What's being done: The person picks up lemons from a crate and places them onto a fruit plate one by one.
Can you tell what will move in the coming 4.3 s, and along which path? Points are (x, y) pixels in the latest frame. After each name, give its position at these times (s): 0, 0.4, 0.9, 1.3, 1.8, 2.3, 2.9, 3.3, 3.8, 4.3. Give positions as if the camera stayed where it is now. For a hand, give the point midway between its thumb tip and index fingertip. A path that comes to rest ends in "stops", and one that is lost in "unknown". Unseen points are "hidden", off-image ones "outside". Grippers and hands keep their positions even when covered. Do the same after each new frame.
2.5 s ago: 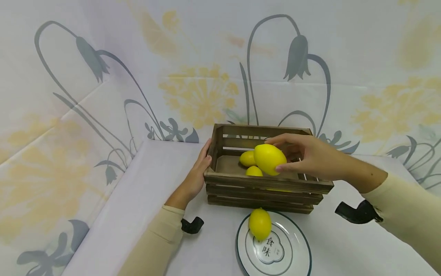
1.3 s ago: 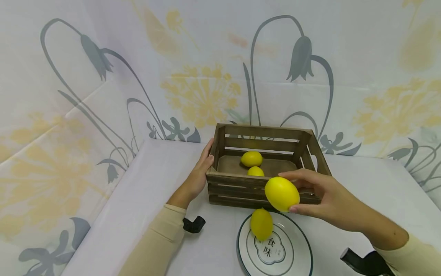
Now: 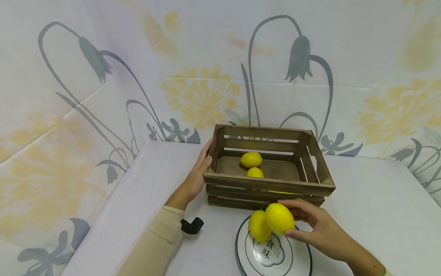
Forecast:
right hand: (283, 216) (284, 218) (281, 219) (280, 219) (278, 222) (276, 224) (276, 223) (278, 222) (281, 221) (282, 224)

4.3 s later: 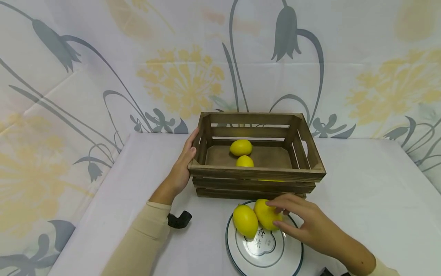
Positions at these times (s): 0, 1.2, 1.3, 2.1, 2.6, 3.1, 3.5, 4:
right hand: (271, 215) (273, 204) (272, 201) (259, 168) (256, 144) (250, 126) (244, 122) (239, 120)

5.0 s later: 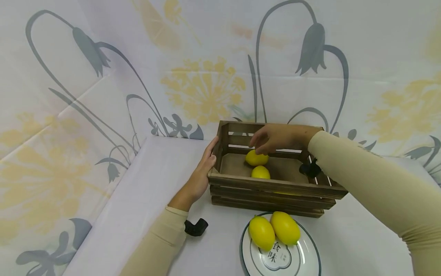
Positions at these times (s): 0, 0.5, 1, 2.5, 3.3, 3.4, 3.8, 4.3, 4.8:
yellow lemon: (260, 173) (260, 173) (260, 173) (257, 176) (255, 170) (255, 169) (257, 163) (258, 158) (265, 150)
right hand: (254, 151) (254, 161) (256, 169) (253, 178) (251, 170) (251, 168) (254, 162) (256, 156) (262, 148)

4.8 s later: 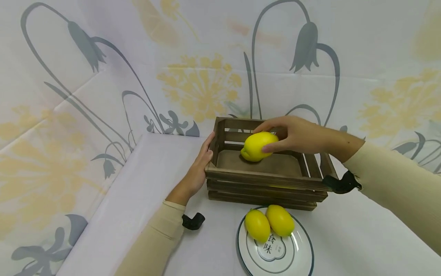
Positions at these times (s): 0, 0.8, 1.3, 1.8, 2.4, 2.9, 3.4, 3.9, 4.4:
yellow lemon: (261, 145) (275, 152) (280, 178) (280, 198) (285, 220) (282, 230) (282, 238) (279, 247) (279, 250)
right hand: (258, 143) (275, 151) (282, 177) (283, 197) (288, 216) (286, 226) (281, 234) (278, 244) (275, 247)

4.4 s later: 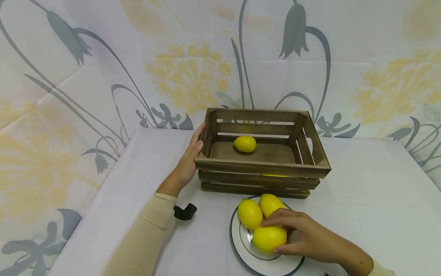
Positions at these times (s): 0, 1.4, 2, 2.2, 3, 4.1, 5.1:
yellow lemon: (269, 238) (268, 243) (266, 241) (267, 239) (277, 250) stops
right hand: (266, 236) (266, 242) (271, 234) (274, 229) (285, 200) (276, 142) (257, 122)

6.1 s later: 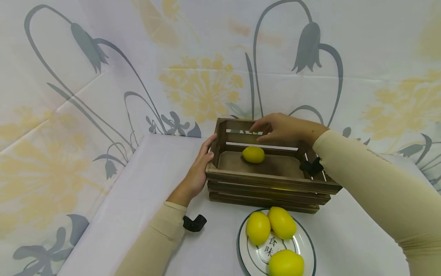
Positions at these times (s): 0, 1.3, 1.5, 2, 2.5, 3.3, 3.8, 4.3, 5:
right hand: (255, 137) (250, 148) (250, 149) (252, 152) (253, 154) (251, 157) (250, 157) (249, 159) (247, 160)

